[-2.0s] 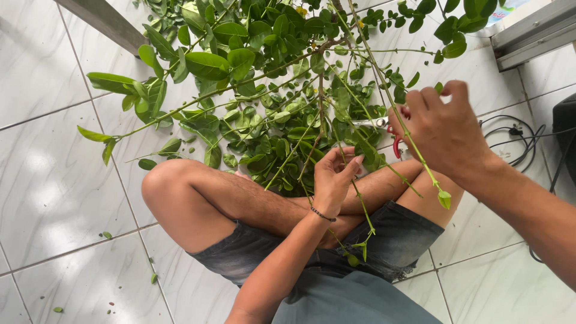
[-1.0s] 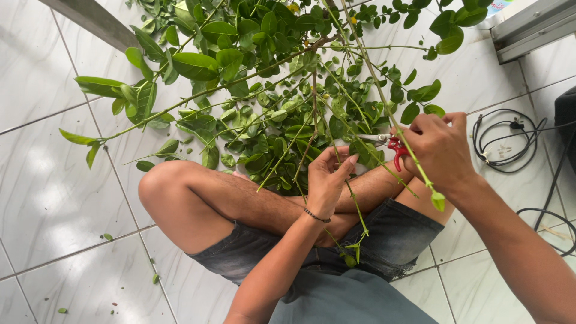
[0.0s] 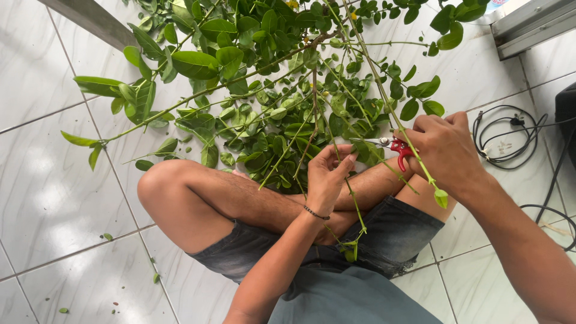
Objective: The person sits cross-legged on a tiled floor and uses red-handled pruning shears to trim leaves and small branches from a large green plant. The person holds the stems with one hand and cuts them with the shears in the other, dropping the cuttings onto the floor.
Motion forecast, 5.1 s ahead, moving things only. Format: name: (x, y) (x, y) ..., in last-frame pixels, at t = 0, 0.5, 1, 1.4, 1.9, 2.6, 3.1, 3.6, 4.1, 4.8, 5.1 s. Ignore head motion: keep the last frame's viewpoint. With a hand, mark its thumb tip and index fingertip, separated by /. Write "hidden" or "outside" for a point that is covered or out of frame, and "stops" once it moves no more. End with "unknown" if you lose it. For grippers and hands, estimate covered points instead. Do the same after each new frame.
red-handled pruning shears: (396, 146) (425, 148) (436, 101) (400, 147) (434, 153) (406, 153) (398, 161) (401, 129) (402, 129) (391, 117) (400, 106)
left hand: (354, 154)/(353, 151) (351, 130)/(339, 115) (322, 172)/(352, 148) (384, 172)/(378, 145) (379, 155)/(376, 148) (357, 157)/(357, 156) (361, 161)/(360, 157) (359, 163)/(360, 159) stops
right hand: (411, 157)/(398, 141) (420, 152)/(426, 135) (414, 111)/(424, 100) (375, 151)/(389, 138) (413, 159)/(420, 142) (415, 152)/(411, 135) (395, 162)/(401, 136) (394, 131)/(405, 118) (392, 130)/(403, 120) (399, 115)/(401, 98) (410, 114)/(410, 91)

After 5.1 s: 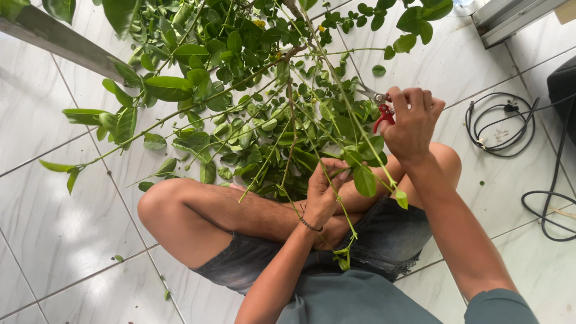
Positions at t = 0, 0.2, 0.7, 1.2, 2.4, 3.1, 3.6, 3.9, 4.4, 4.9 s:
red-handled pruning shears: (383, 107) (374, 111) (395, 108) (376, 103) (388, 128) (392, 133) (390, 130) (409, 162) (398, 168) (412, 162)
left hand: (346, 169)/(345, 166) (348, 170)/(348, 166) (345, 170)/(343, 167) (340, 171)/(342, 169) (342, 172)/(343, 169) (342, 172)/(345, 170) (341, 171)/(343, 168) (346, 167)/(344, 160) (358, 162)/(359, 149) (361, 163)/(361, 151)
right hand: (395, 114)/(391, 93) (379, 112)/(378, 95) (419, 118)/(405, 94) (396, 92)/(388, 89) (414, 112)/(396, 111) (410, 144)/(398, 121) (399, 135)/(396, 122) (406, 165)/(406, 149) (396, 166)/(399, 158) (429, 169)/(414, 149)

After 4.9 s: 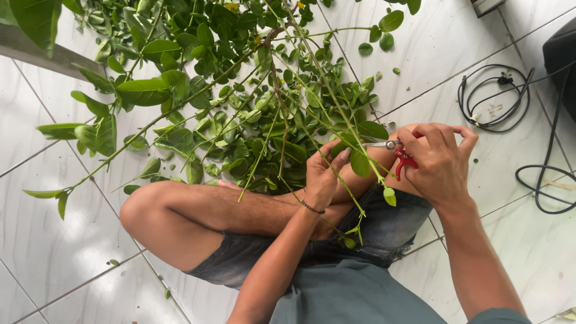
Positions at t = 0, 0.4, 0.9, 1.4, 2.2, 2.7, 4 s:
red-handled pruning shears: (400, 150) (403, 149) (401, 147) (400, 148) (389, 130) (379, 124) (388, 116)
small bunch of green leaves: (339, 147) (338, 148) (337, 147) (336, 148) (329, 145) (321, 143) hidden
left hand: (346, 153)/(346, 141) (344, 154)/(343, 143) (344, 154)/(344, 143) (343, 153)/(345, 142) (337, 149)/(339, 142) (330, 145)/(334, 151) (357, 138)/(346, 118)
right hand: (417, 156)/(400, 137) (426, 150)/(406, 137) (428, 136)/(407, 136) (434, 132)/(408, 139) (417, 108)/(400, 117) (403, 102)/(391, 113) (369, 136)/(373, 113)

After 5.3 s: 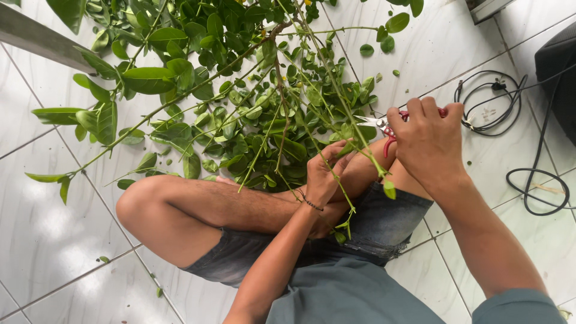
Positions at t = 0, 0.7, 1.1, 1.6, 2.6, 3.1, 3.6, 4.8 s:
red-handled pruning shears: (389, 127) (403, 162) (391, 158) (407, 152) (342, 86) (342, 87) (314, 75) (435, 189)
small bunch of green leaves: (344, 149) (343, 147) (344, 147) (340, 168) (133, 182) (135, 180) (135, 182) hidden
left hand: (351, 154)/(349, 150) (350, 150)/(351, 143) (351, 152)/(353, 142) (339, 172)/(346, 159) (132, 190)/(127, 176) (134, 188)/(127, 174) (133, 191)/(128, 174) (247, 39)/outside
right hand: (411, 124)/(398, 116) (398, 171)/(395, 151) (382, 165)/(383, 151) (396, 154)/(404, 141) (333, 92)/(333, 76) (338, 94)/(336, 79) (335, 64)/(320, 52) (423, 193)/(413, 181)

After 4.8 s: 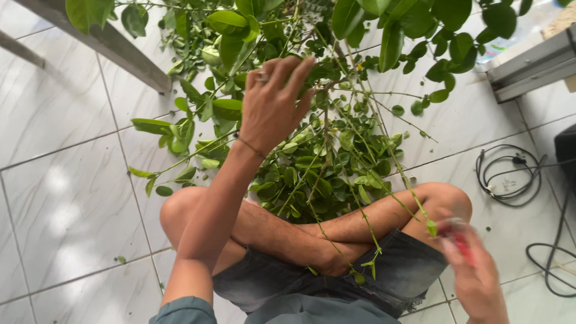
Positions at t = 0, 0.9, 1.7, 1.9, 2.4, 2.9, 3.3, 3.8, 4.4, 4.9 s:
red-handled pruning shears: (457, 239) (341, 125) (347, 112) (349, 112) (361, 103) (362, 110) (357, 114) (355, 114) (356, 113) (362, 114)
left hand: (313, 88)/(311, 58) (323, 91)/(322, 82) (331, 90)/(333, 85) (333, 92)/(334, 87) (336, 97)/(337, 95) (339, 97)/(340, 96) (342, 99)/(343, 95) (338, 95)/(339, 93) (337, 95)/(338, 93) (340, 101)/(341, 96)
right hand: (446, 241)/(436, 228) (333, 132)/(354, 120) (345, 115)/(356, 113) (349, 115)/(358, 114) (365, 112)/(376, 103) (355, 112)/(368, 110) (352, 119)/(360, 119) (350, 118)/(357, 122) (351, 118)/(358, 117) (367, 121)/(378, 109)

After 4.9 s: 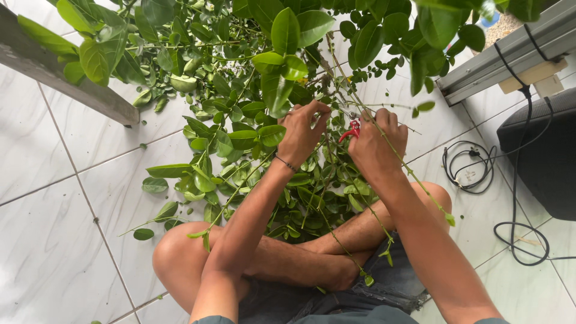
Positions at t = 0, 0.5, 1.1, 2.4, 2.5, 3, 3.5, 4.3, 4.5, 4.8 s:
red-handled pruning shears: (354, 127) (359, 125) (355, 127) (366, 128) (367, 131) (354, 128) stops
left hand: (328, 116)/(329, 112) (327, 118)/(329, 113) (329, 110)/(328, 106) (331, 115)/(330, 105) (326, 115)/(324, 103) stops
right hand: (360, 134)/(367, 121) (366, 130)/(374, 114) (359, 135)/(365, 116) (367, 131)/(375, 114) (367, 137)/(374, 118) (357, 131)/(362, 114) (357, 132)/(362, 118) (355, 137)/(346, 126) stops

